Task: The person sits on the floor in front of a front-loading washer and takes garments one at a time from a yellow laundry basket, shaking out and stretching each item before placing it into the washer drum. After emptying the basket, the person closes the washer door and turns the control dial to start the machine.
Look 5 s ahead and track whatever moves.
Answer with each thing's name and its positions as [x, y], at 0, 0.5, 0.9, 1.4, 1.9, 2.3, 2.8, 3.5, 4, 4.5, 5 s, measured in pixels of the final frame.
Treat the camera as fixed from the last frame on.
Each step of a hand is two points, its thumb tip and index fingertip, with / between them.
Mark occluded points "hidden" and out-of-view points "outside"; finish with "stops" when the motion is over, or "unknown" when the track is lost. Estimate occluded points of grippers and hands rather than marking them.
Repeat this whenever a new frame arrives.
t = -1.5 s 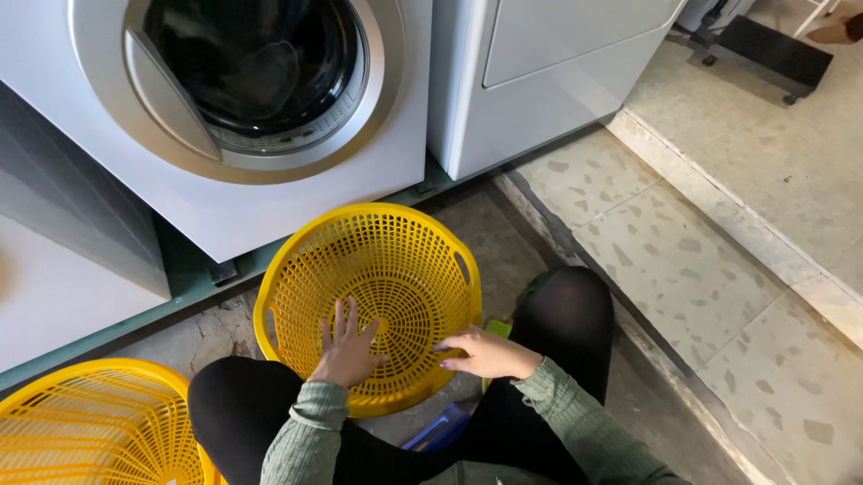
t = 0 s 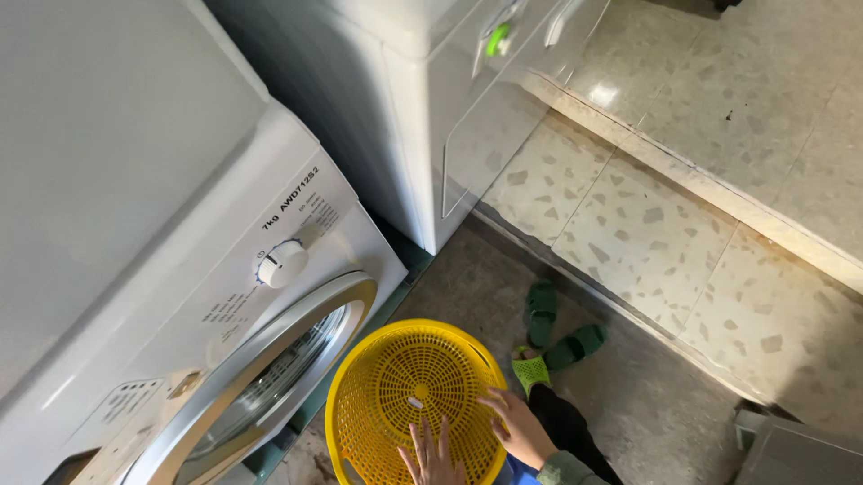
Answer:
white washer control dial: [282, 264] [282, 264] [282, 264] [282, 264] [282, 264] [268, 250] [276, 247] [272, 251] [272, 247] [266, 253] [268, 254]
left hand: [464, 459]/[440, 414] [468, 440]/[435, 385] [539, 433]/[485, 377] [496, 442]/[421, 419] outside outside outside outside outside outside outside
right hand: [488, 419]/[476, 394] [530, 428]/[508, 405] [561, 352]/[538, 336] [487, 431]/[459, 415] outside [127, 334]/[215, 276] [144, 297]/[223, 287] [140, 304]/[208, 286] [151, 298]/[225, 274] [143, 297]/[213, 284] [141, 287]/[225, 282]

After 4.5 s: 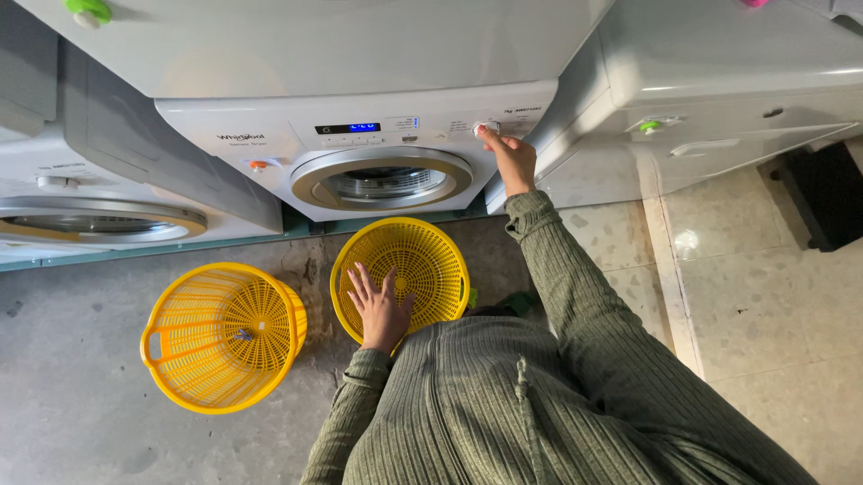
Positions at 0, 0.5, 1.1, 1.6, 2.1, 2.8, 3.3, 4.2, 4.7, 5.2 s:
left hand: [419, 287]/[393, 252] [422, 290]/[399, 255] [421, 289]/[399, 255] [421, 288]/[388, 247] [416, 285]/[384, 245] [417, 285]/[391, 247] [417, 302]/[403, 275] [558, 443]/[562, 382] [518, 475]/[533, 424] [493, 376]/[488, 338]
right hand: [470, 110]/[473, 125] [475, 107]/[468, 128] [440, 144]/[444, 129] [389, 193]/[385, 109] [389, 191]/[390, 103] [396, 169]/[390, 103] [428, 219]/[429, 159] [487, 304]/[498, 288] [476, 320]/[485, 304] [473, 326]/[490, 299]

